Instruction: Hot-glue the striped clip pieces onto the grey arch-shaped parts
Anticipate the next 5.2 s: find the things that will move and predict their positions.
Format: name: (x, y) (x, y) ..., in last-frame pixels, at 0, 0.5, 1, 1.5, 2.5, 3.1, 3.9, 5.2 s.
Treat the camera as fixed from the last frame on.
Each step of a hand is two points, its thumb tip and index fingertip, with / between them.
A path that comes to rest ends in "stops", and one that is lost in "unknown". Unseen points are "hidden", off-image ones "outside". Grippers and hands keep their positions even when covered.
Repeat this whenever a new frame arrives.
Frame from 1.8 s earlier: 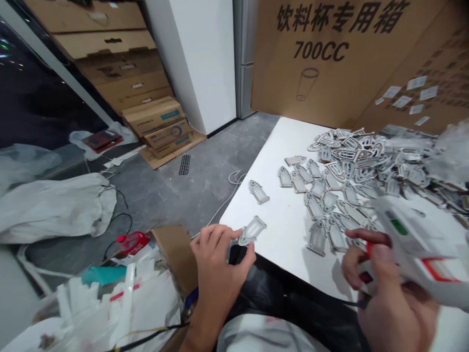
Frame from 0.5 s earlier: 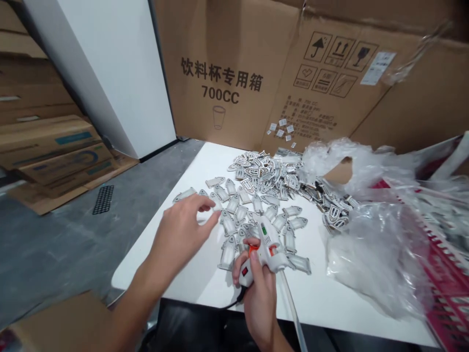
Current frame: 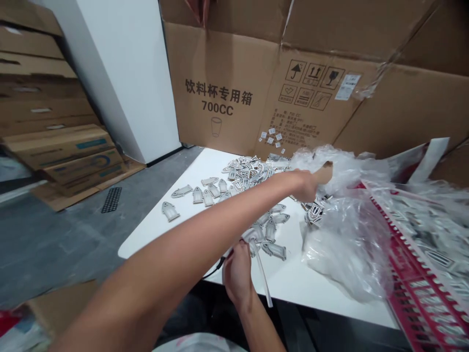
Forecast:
white hot glue gun: (249, 238) (245, 228) (232, 232) (196, 241) (189, 242) (156, 298) (192, 247) (179, 254)
brown cardboard scrap: (323, 173) (318, 143) (152, 232) (162, 257) (156, 264) stops
left hand: (316, 184)/(316, 182) (311, 153)/(315, 152) (144, 237)/(141, 239) (142, 268)/(136, 266) (137, 273)/(128, 272) (137, 271)/(130, 270) (137, 272)/(132, 270) (133, 275)/(135, 269)
right hand: (233, 228)/(224, 238) (238, 228)/(229, 226) (226, 234)/(209, 241) (186, 244)/(180, 272) (181, 252)/(187, 266) (174, 306)/(168, 295) (186, 249)/(187, 269) (175, 255)/(179, 278)

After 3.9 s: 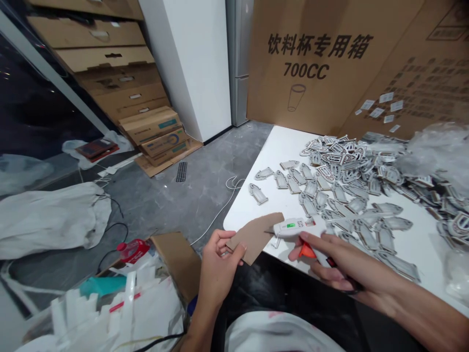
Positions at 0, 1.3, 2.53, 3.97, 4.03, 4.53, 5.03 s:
white hot glue gun: (302, 232) (293, 236) (306, 238) (353, 226) (355, 226) (357, 223) (324, 229)
brown cardboard scrap: (255, 236) (258, 238) (252, 239) (273, 148) stops
grey arch-shaped part: (281, 180) (281, 180) (281, 180) (281, 180) (281, 180) (286, 205) (262, 228)
left hand: (248, 242)/(236, 237) (244, 244)/(240, 238) (240, 242)/(234, 233) (294, 203)/(289, 206) (293, 206)/(290, 208) (298, 223)/(301, 211) (259, 240)/(264, 236)
right hand: (298, 232)/(296, 252) (291, 237)/(295, 261) (307, 253)/(309, 268) unknown

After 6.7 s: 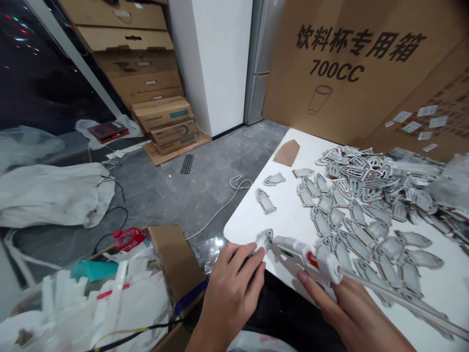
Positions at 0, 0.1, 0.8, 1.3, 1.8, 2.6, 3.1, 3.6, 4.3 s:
white hot glue gun: (309, 258) (310, 258) (314, 255) (371, 251) (371, 256) (372, 256) (385, 268) (367, 266) (345, 264)
brown cardboard scrap: (287, 153) (287, 153) (287, 153) (287, 153) (287, 153) (286, 145) (295, 212) (298, 231) (297, 235)
left hand: (260, 263)/(269, 253) (260, 263)/(269, 254) (260, 262)/(269, 252) (260, 263)/(271, 250) (276, 194)/(277, 185) (278, 147)/(277, 146) (296, 191)/(298, 196) (304, 208)/(309, 212) (299, 219)/(304, 215)
right hand: (332, 306)/(293, 278) (331, 305)/(292, 278) (327, 300)/(309, 276) (350, 254)/(330, 253) (351, 260)/(333, 257) (349, 258)/(330, 259) (358, 268)/(337, 270) unknown

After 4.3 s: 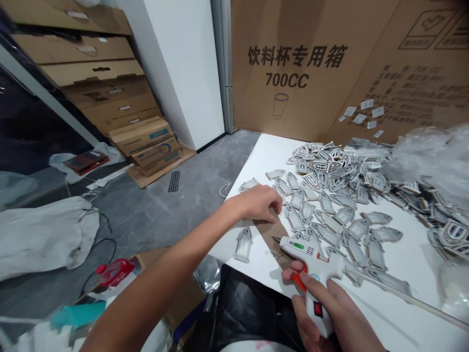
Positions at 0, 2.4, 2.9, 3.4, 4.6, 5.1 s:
white hot glue gun: (314, 258) hidden (277, 272) (274, 270) (273, 275) (284, 276)
grey arch-shaped part: (243, 244) (240, 255) stops
left hand: (274, 221)/(278, 216) (238, 265)/(239, 239) (239, 261)/(238, 250) (237, 261)/(237, 250) stops

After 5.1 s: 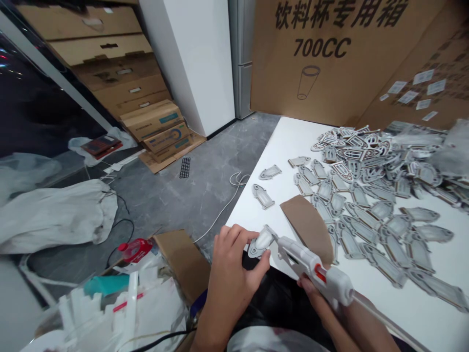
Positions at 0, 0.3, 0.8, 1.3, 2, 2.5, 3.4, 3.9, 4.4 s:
white hot glue gun: (314, 268) (341, 266) (400, 261) (448, 279) outside outside (373, 259) (345, 277) (334, 282)
brown cardboard scrap: (308, 227) (320, 223) (349, 215) stops
grey arch-shaped part: (262, 242) (262, 241) (259, 228) stops
grey arch-shaped part: hidden (328, 248) (328, 248) (328, 248) (328, 248) (319, 250) (296, 254) (283, 245) (281, 244)
left hand: (262, 249)/(260, 242) (261, 249)/(261, 241) (259, 237)/(258, 222) (264, 238)/(263, 220) (321, 298)/(309, 295) (334, 272)/(341, 263) (303, 283)/(312, 279) (290, 275)/(297, 268) (286, 274)/(293, 266)

